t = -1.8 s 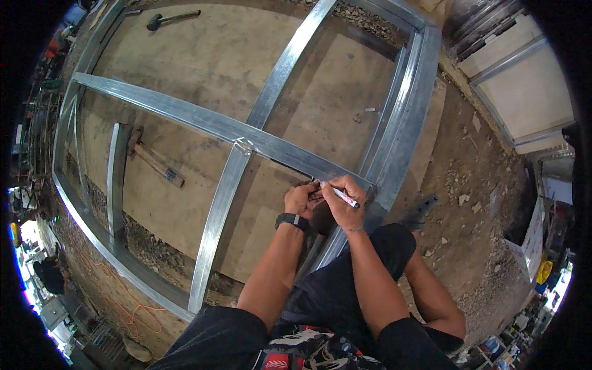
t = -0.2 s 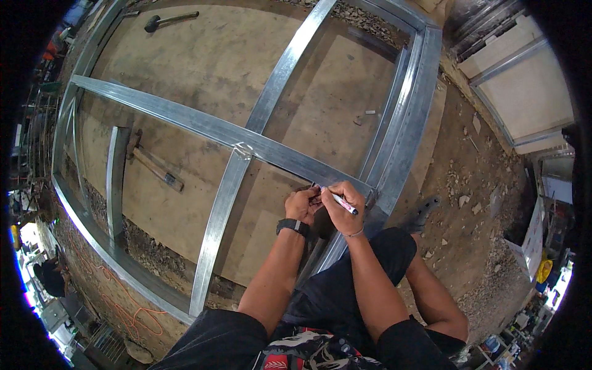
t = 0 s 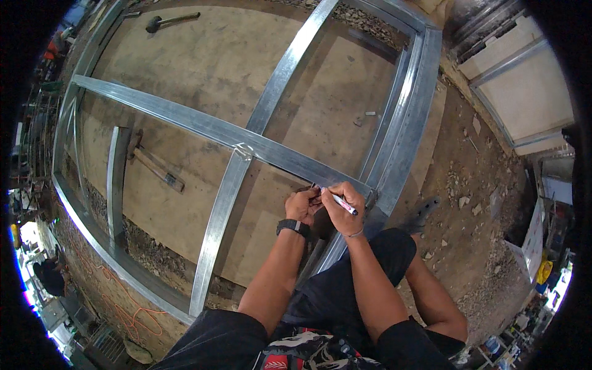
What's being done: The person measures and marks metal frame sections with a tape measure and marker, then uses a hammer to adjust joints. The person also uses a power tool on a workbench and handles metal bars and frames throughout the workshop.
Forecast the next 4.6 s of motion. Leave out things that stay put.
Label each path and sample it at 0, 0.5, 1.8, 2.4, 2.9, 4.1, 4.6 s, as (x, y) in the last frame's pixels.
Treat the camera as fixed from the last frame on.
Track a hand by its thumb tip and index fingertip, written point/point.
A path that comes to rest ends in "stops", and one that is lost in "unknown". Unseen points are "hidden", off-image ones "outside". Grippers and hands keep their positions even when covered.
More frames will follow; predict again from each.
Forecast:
white marker with black end: (340, 202) (350, 192) (331, 157) (340, 156) (343, 194) (332, 195) (360, 193)
small black and silver metal latch: (309, 189) (312, 185) (288, 176) (287, 175) (289, 170) stops
left hand: (314, 188)/(317, 187) (315, 185)/(319, 184) (286, 178)/(290, 174) (283, 175)/(287, 170) (283, 171)/(287, 167) (283, 172)/(285, 167) (286, 169)/(289, 165)
right hand: (325, 190)/(330, 193) (334, 184)/(340, 188) (319, 141)/(324, 139) (328, 139)/(328, 139) (324, 186)/(331, 184) (317, 187)/(324, 189) (347, 182)/(347, 181)

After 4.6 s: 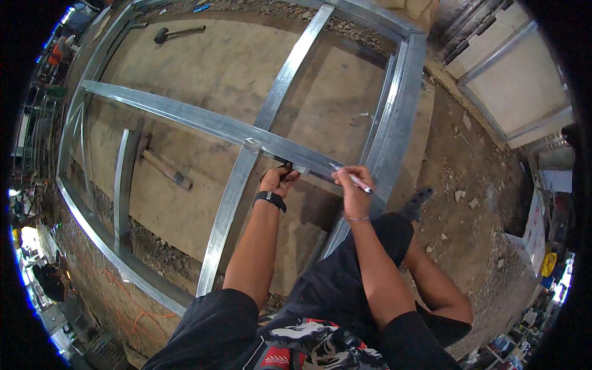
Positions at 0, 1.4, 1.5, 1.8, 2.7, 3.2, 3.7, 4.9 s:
white marker with black end: (354, 179) (476, 229) (470, 224) (452, 210) (442, 232) (438, 233) stops
small black and silver metal latch: (290, 167) (231, 191) (233, 193) stops
left hand: (286, 167)/(289, 164) (224, 191)/(218, 190) (226, 190)/(219, 191) (225, 192)/(219, 192) (228, 190)/(222, 190) stops
right hand: (342, 170)/(342, 170) (465, 212)/(467, 195) (458, 209)/(460, 192) (437, 203)/(440, 188) (428, 228)/(431, 213) (424, 228)/(426, 216) stops

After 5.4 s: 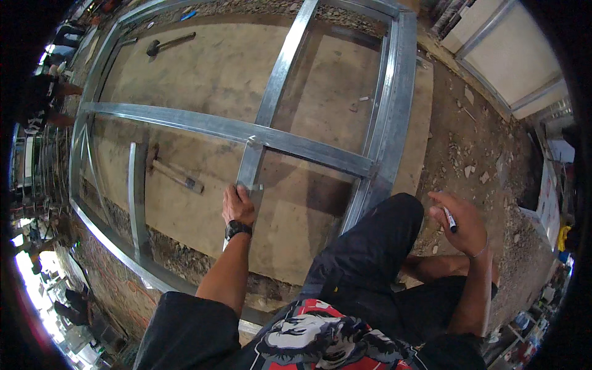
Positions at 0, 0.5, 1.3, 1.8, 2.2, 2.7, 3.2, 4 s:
white marker with black end: (449, 216) (496, 237) (492, 226) (485, 216) (481, 216) (474, 215) stops
small black and silver metal latch: (249, 188) (243, 186) (301, 156) (295, 163) (299, 166) (302, 162) stops
left hand: (241, 187)/(237, 189) (236, 187)/(230, 175) (295, 154)/(295, 154) (291, 162)/(291, 159) (293, 158)/(295, 160) (292, 158)/(294, 161) (296, 158)/(304, 162) (296, 157)/(302, 160)
right hand: (433, 213)/(434, 197) (486, 228)/(489, 212) (483, 212)/(482, 200) (476, 204)/(473, 193) (472, 205)/(471, 195) (465, 205)/(464, 197) stops

